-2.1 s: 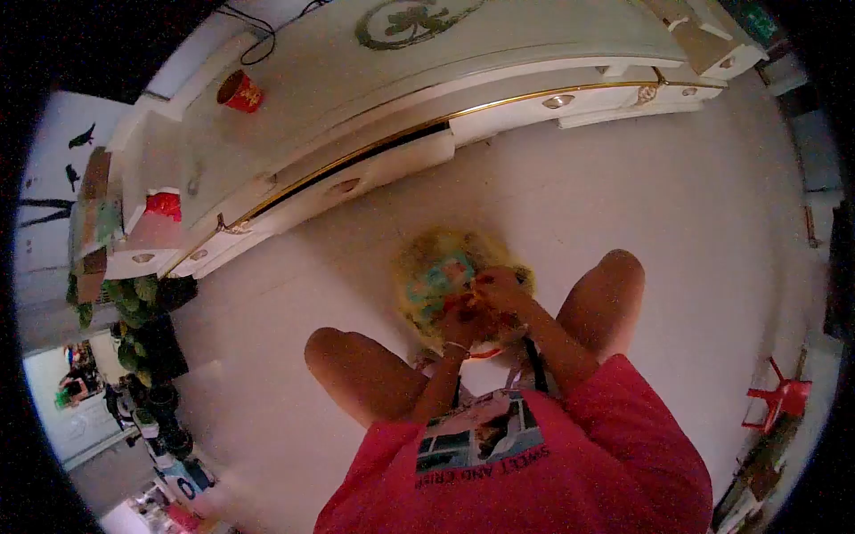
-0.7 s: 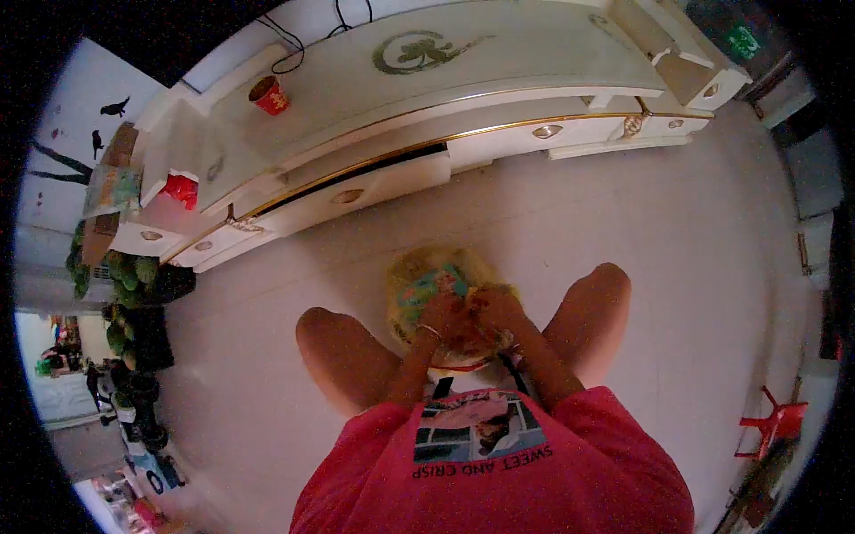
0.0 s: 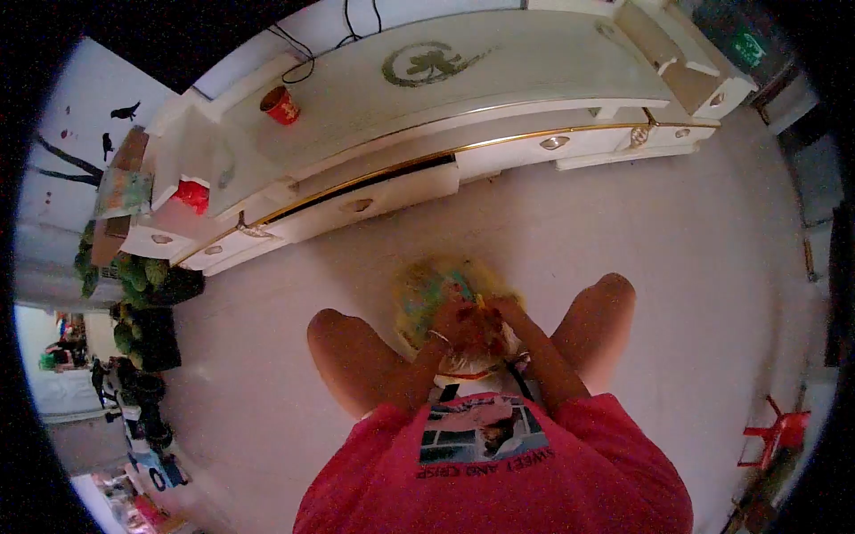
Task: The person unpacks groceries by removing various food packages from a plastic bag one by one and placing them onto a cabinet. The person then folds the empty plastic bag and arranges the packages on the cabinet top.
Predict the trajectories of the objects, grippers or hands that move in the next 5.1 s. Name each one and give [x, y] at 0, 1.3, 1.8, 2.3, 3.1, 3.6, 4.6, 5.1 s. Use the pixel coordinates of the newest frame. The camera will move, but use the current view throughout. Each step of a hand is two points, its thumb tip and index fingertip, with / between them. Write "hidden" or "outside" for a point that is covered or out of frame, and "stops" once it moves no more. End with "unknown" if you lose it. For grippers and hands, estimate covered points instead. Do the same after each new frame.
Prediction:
yellow plastic bag: [452, 304] [433, 310] [418, 317] [369, 348] [203, 341] [201, 312] [218, 318] [151, 323]
red snack packet: hidden hidden hidden [371, 330] [216, 304] [206, 289] [240, 301] [145, 302]
blue snack packet: [441, 291] [432, 297] [447, 322] [368, 353] [205, 345] [197, 318] [180, 325] [180, 325]
left hand: [476, 314]/[474, 304] [467, 305]/[459, 299] [447, 301]/[441, 301] [366, 309]/[366, 315] [219, 382]/[227, 387] [243, 359]/[248, 354] [250, 359]/[256, 364] [180, 309]/[184, 309]
right hand: [492, 295]/[486, 303] [456, 334]/[457, 340] [449, 332]/[449, 339] [421, 319]/[420, 325] [234, 262]/[245, 265] [223, 268]/[219, 262] [245, 295]/[244, 295] [158, 269]/[148, 251]

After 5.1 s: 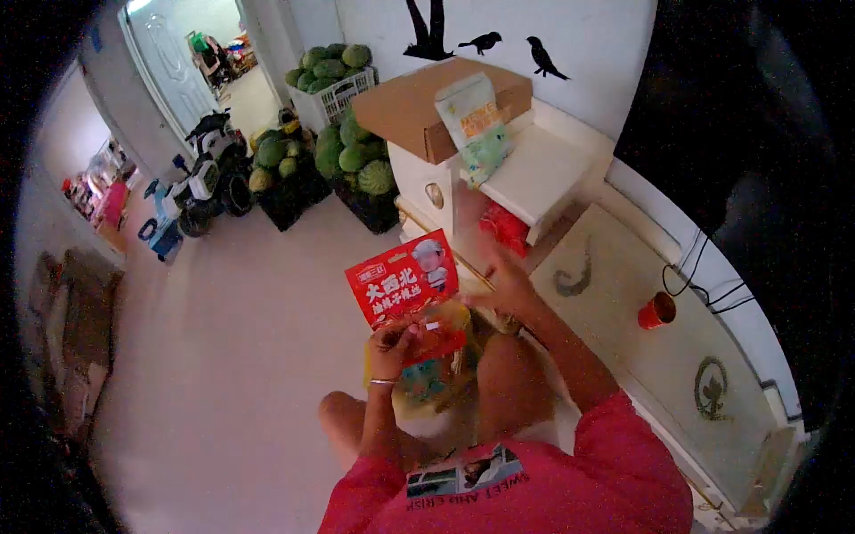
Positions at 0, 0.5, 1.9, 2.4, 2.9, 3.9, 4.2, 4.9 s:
yellow plastic bag: [425, 374] [424, 346] [459, 335] [417, 346] [433, 342] stops
red snack packet: [407, 294] [568, 114] [581, 96] stops
blue snack packet: [425, 379] [421, 365] [558, 144] stops
clear bag of brown dried food: hidden hidden [420, 366] [420, 366] [425, 377] [556, 290] [608, 231] [599, 216]
left hand: [415, 327]/[416, 328] [399, 354]/[392, 343] [397, 339]/[393, 332] [405, 353]/[399, 347] [423, 388]/[411, 370] [514, 368]/[493, 310] [540, 329]/[537, 291] [484, 347]/[486, 335]
right hand: [461, 292]/[467, 253] [563, 134]/[562, 126] [565, 144]/[568, 152] [588, 153]/[603, 159] [497, 323]/[500, 310] [578, 306]/[566, 303] [622, 247]/[628, 242] [622, 218]/[641, 220]

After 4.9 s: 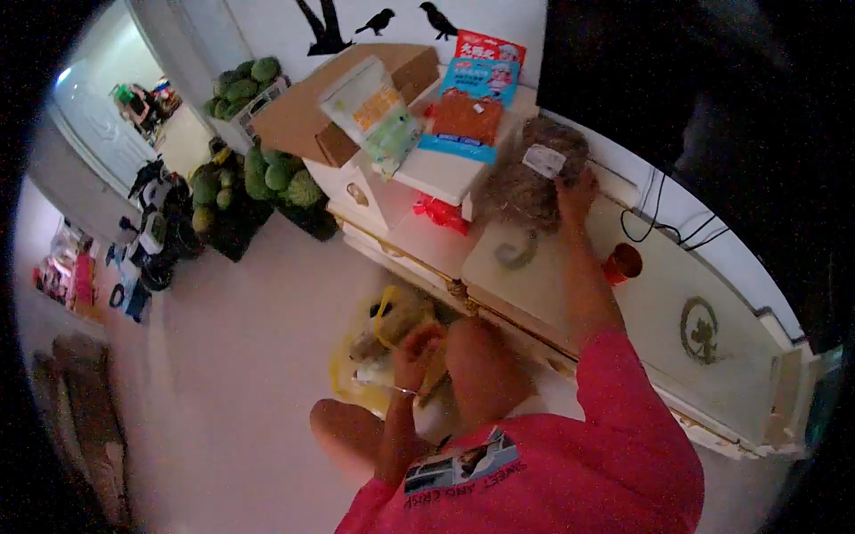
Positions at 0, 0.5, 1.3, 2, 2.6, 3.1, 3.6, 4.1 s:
red paper cup: [621, 264] [613, 272] [660, 302] [667, 303] stops
long narrow clear food package: hidden hidden [383, 355] [357, 349] [487, 299] [521, 249] [506, 244] [522, 251]
left hand: [435, 343]/[436, 330] [417, 401]/[421, 397] [376, 350]/[365, 345] [375, 406]/[348, 393] [470, 364]/[445, 319] [430, 320]/[417, 297] [392, 371]/[392, 367] [376, 340]/[382, 343]
right hand: [562, 171]/[585, 168] [599, 241]/[622, 210] [647, 294]/[661, 268] [412, 392]/[407, 364] [511, 309]/[498, 305] [523, 273]/[514, 267] [524, 275]/[518, 229] [494, 314]/[504, 272]

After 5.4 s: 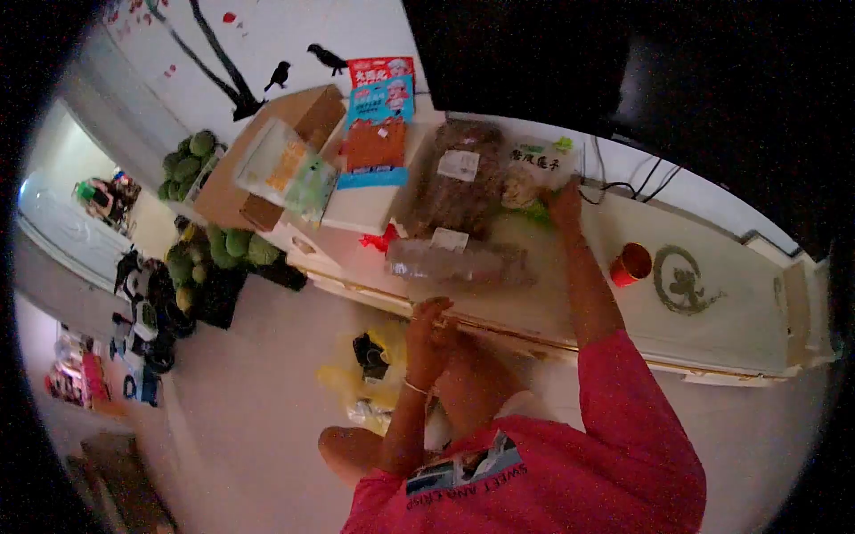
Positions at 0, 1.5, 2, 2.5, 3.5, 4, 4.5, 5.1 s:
long narrow clear food package: [458, 262] [458, 262] [458, 262] [458, 262] [461, 252] [451, 239] [473, 255] [473, 256]
large clear bag of white grains: hidden [386, 389] [338, 384] [380, 383] [582, 258] [541, 258] stops
left hand: [456, 320]/[453, 305] [405, 393]/[397, 396] [326, 380]/[322, 380] [384, 432]/[365, 412] [474, 270]/[442, 228] [467, 257]/[434, 227] [451, 278]/[426, 262] [420, 401]/[415, 400]
right hand: [542, 186]/[568, 175] [485, 348]/[475, 342] [410, 403]/[401, 391] [415, 363]/[399, 381] [595, 244]/[609, 234] [562, 227]/[577, 233] [510, 292]/[514, 274] [398, 408]/[393, 401]

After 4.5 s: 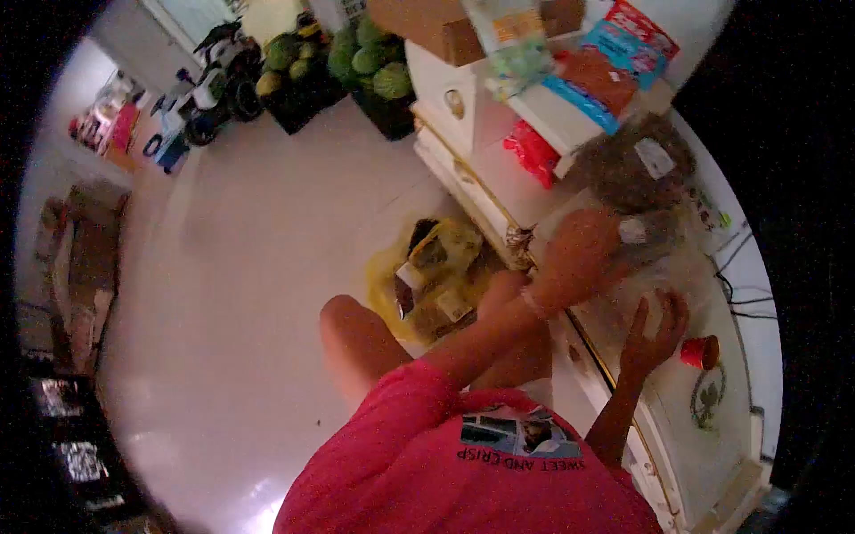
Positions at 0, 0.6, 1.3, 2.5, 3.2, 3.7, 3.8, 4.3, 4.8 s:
purple and white black rice bag: [423, 236] [423, 236] [434, 235] [491, 290] [696, 330] [745, 309] [746, 308] [729, 318] [731, 295]
left hand: [618, 252]/[608, 220] [446, 319]/[438, 313] [384, 300]/[388, 301] [461, 321]/[447, 263] [590, 335]/[603, 288] [555, 320]/[566, 297] [555, 320]/[566, 298] [557, 311]/[566, 291] [630, 413]/[654, 379]
right hand: [646, 301]/[661, 291] [420, 311]/[418, 302] [445, 253]/[448, 252] [479, 321]/[525, 280] [673, 350]/[700, 337] [740, 321]/[751, 315] [741, 321]/[751, 314] [735, 324]/[737, 318] [741, 303]/[740, 296]

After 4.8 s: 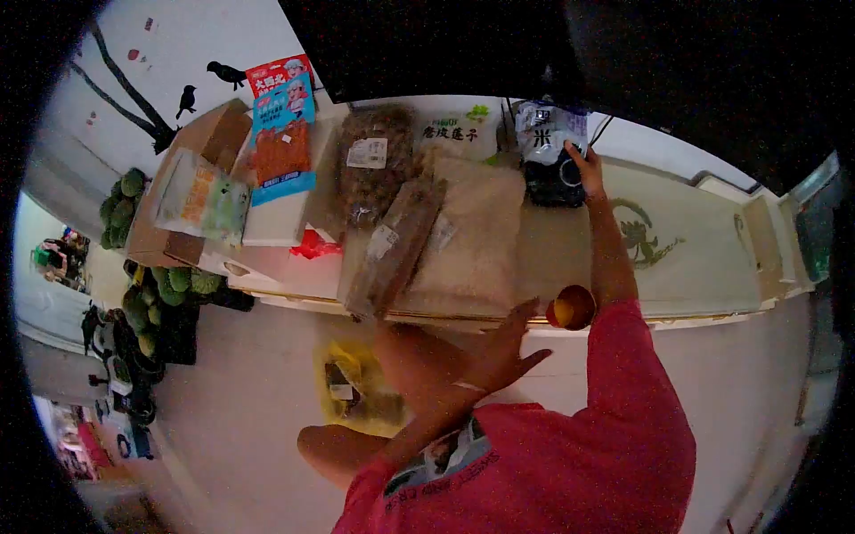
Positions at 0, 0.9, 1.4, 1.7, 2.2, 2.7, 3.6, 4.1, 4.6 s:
yellow plastic bag: [358, 387] [358, 387] [358, 387] [358, 387] [358, 387] [358, 387] [358, 387] [363, 379] [400, 400]
red paper cup: [570, 308] [662, 244] stops
clear bag of red beans: hidden hidden [384, 407] [399, 394] [356, 393] [463, 321] [552, 241] stops
small clear bag of dark grains: [341, 386] [341, 386] [341, 386] [341, 386] [341, 386] [342, 392] [356, 388] [367, 390] [364, 392]
left hand: [546, 351]/[537, 306] [468, 390]/[471, 368] [404, 411]/[401, 411] [406, 410]/[406, 411] [358, 400]/[361, 403] [354, 411]/[355, 401] [361, 405]/[345, 404] [373, 389]/[366, 390] [370, 397]/[366, 395]
right hand: [568, 146]/[567, 139] [659, 238]/[667, 224] [353, 426]/[338, 413] [386, 399]/[391, 390] [371, 370]/[369, 376] [474, 325]/[486, 290] [416, 385]/[417, 370] [424, 401]/[413, 383] [431, 394]/[418, 384]

